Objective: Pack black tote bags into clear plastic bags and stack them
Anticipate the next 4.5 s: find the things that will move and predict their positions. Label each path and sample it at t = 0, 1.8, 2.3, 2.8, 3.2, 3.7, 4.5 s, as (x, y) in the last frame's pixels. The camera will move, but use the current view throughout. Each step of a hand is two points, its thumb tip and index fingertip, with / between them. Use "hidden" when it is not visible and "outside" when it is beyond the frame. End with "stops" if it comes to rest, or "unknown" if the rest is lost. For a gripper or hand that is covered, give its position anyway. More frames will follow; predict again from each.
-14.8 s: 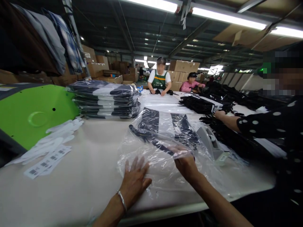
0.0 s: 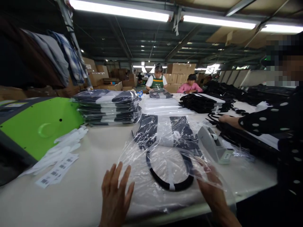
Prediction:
clear plastic bag: (166, 158) (167, 162) (168, 159) (171, 157) (172, 161) (170, 158) hidden
white barcode sticker: hidden hidden hidden hidden (135, 170) (134, 173) (152, 131)
right hand: (195, 170)/(195, 161) (246, 194)/(246, 198) unknown

